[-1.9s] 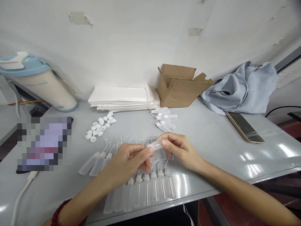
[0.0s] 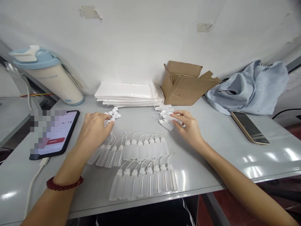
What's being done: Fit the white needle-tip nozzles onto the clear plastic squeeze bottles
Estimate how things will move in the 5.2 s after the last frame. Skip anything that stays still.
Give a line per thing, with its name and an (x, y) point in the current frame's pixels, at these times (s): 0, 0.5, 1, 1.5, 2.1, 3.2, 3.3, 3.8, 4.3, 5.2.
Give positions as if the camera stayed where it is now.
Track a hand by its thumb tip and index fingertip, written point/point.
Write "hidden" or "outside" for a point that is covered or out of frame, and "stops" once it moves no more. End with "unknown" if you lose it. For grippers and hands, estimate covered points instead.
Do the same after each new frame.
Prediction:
clear plastic squeeze bottle: (165, 147) (165, 147) (164, 147) (168, 141) (162, 139) (164, 144) stops
white needle-tip nozzle: hidden (113, 120) (128, 123) (143, 131) (153, 137) (154, 142) (154, 143) (155, 144) (155, 142) (154, 145)
left hand: (113, 121)/(110, 119) (118, 121)/(114, 120) (129, 124)/(127, 125) (144, 132)/(142, 132) (155, 141)/(155, 137) (158, 144)/(158, 148) (158, 145)/(157, 150) (157, 146)/(155, 148) (157, 142)/(154, 153) (159, 148)/(157, 149)
right hand: (174, 120)/(168, 116) (168, 135)/(171, 140) (164, 145)/(171, 150) (165, 141)/(169, 141) (159, 144)/(164, 139) (162, 144)/(161, 141) (162, 145)/(161, 142) (161, 148)/(160, 142) (161, 147)/(161, 140) (161, 149)/(160, 142)

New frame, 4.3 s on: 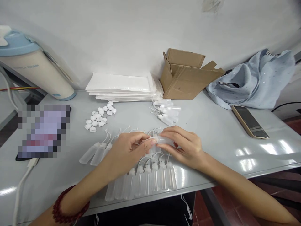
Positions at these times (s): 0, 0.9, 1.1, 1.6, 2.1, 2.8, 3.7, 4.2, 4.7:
clear plastic squeeze bottle: (164, 141) (163, 143) (163, 143) (162, 142) (163, 141) (163, 140) (163, 142) (162, 144) (173, 106)
white needle-tip nozzle: (153, 139) (152, 142) (152, 142) (153, 141) (153, 140) (153, 141) (153, 143) (155, 145) (163, 106)
left hand: (156, 139)/(153, 151) (158, 146)/(155, 147) (156, 144)/(153, 149) (155, 143)/(155, 145) (155, 142)/(154, 146) (155, 143)/(153, 148) (155, 144)/(149, 157) (156, 149)/(153, 151) (118, 118)/(120, 117)
right hand: (161, 145)/(160, 137) (160, 147)/(158, 139) (160, 149)/(159, 140) (159, 149)/(159, 139) (159, 147)/(158, 139) (164, 141)/(159, 140) (164, 142)/(160, 144) (162, 136)/(173, 148) (179, 110)/(174, 102)

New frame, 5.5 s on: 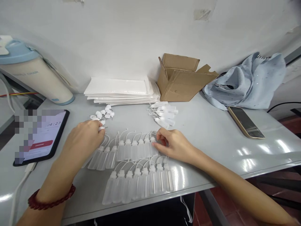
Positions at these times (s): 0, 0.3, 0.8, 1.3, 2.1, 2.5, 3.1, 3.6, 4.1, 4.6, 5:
clear plastic squeeze bottle: (154, 148) (154, 147) (159, 139) (158, 141) (159, 142) (159, 143) (159, 145) (159, 144) (159, 140) (157, 139) (157, 142)
white needle-tip nozzle: (102, 128) (101, 129) (119, 122) (143, 132) (150, 140) (150, 143) (149, 144) (149, 144) (148, 142) (148, 142) (150, 143)
left hand: (102, 128)/(102, 131) (101, 128)/(102, 135) (124, 122)/(119, 127) (145, 130)/(145, 136) (148, 141)/(151, 142) (149, 143)/(148, 147) (154, 147)/(150, 142) (153, 147)/(151, 147) (150, 144)/(149, 147) (151, 142)/(146, 156) (151, 144)/(143, 159)
right hand: (155, 144)/(159, 142) (154, 145)/(160, 143) (156, 139)/(162, 141) (157, 140)/(154, 142) (158, 133)/(154, 141) (157, 134)/(155, 143) (157, 133)/(156, 144) (157, 134)/(157, 143) (157, 140)/(155, 142) (156, 141)/(152, 140) (156, 140)/(152, 145)

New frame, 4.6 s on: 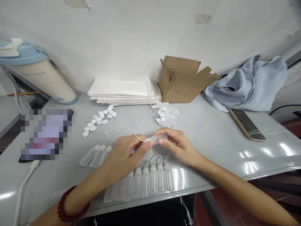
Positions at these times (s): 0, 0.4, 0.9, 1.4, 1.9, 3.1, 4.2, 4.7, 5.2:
clear plastic squeeze bottle: (158, 139) (158, 142) (157, 141) (158, 144) (160, 147) (171, 119) hidden hidden hidden
white needle-tip nozzle: (149, 141) (151, 143) (150, 143) (152, 146) (153, 151) (164, 118) hidden hidden hidden
left hand: (152, 142)/(147, 155) (152, 144)/(144, 158) (153, 142)/(146, 157) (153, 147)/(146, 161) (156, 153)/(154, 154) (143, 136)/(145, 133) (110, 119)/(115, 115) (106, 126)/(118, 117) (106, 126)/(119, 116)
right hand: (157, 141)/(153, 140) (157, 140)/(153, 145) (156, 139)/(153, 144) (158, 139)/(157, 147) (156, 135)/(164, 150) (172, 117)/(171, 127) (158, 141)/(148, 139) (157, 148)/(145, 149) (157, 148)/(147, 152)

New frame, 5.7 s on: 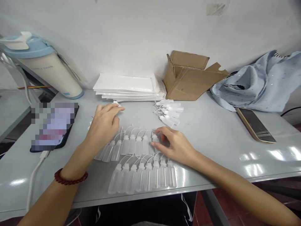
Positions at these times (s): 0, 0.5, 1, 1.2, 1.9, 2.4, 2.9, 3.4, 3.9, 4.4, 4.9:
clear plastic squeeze bottle: (156, 143) (163, 138) (162, 135) (160, 139) (164, 142) (164, 142) (163, 145) stops
white needle-tip nozzle: (119, 107) (134, 126) (146, 133) (149, 134) (155, 140) (155, 139) (154, 142) (155, 141) (154, 142) stops
left hand: (115, 116)/(126, 111) (135, 126)/(133, 129) (149, 135)/(147, 135) (153, 136)/(153, 135) (156, 140)/(159, 141) (153, 142)/(158, 141) (153, 138)/(149, 150) (155, 142)/(158, 143) (154, 144)/(159, 145) (155, 142)/(156, 146) (156, 144)/(156, 145)
right hand: (154, 142)/(155, 135) (161, 138)/(158, 133) (160, 134)/(153, 135) (159, 138)/(151, 139) (161, 135)/(157, 136) (161, 134)/(158, 136) (159, 138)/(157, 137) (161, 136)/(158, 135) (160, 137)/(160, 135) stops

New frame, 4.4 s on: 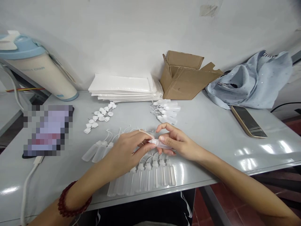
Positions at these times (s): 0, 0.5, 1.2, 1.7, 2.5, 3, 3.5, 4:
clear plastic squeeze bottle: (163, 144) (162, 146) (160, 133) (160, 133) (160, 136) (172, 107) stops
white needle-tip nozzle: (153, 142) (153, 144) (150, 136) (151, 137) (152, 139) (162, 105) hidden hidden
left hand: (153, 142)/(154, 146) (154, 144)/(155, 145) (151, 138)/(149, 145) (153, 141)/(150, 146) (153, 141)/(150, 143) (109, 113)/(110, 113) (109, 117)/(111, 115) (109, 120)/(111, 122)
right hand: (159, 137)/(158, 135) (158, 139)/(157, 135) (161, 134)/(159, 133) (164, 131)/(160, 133) (163, 129)/(160, 134) (176, 109)/(174, 103) (178, 108)/(177, 100) (151, 151)/(141, 148)

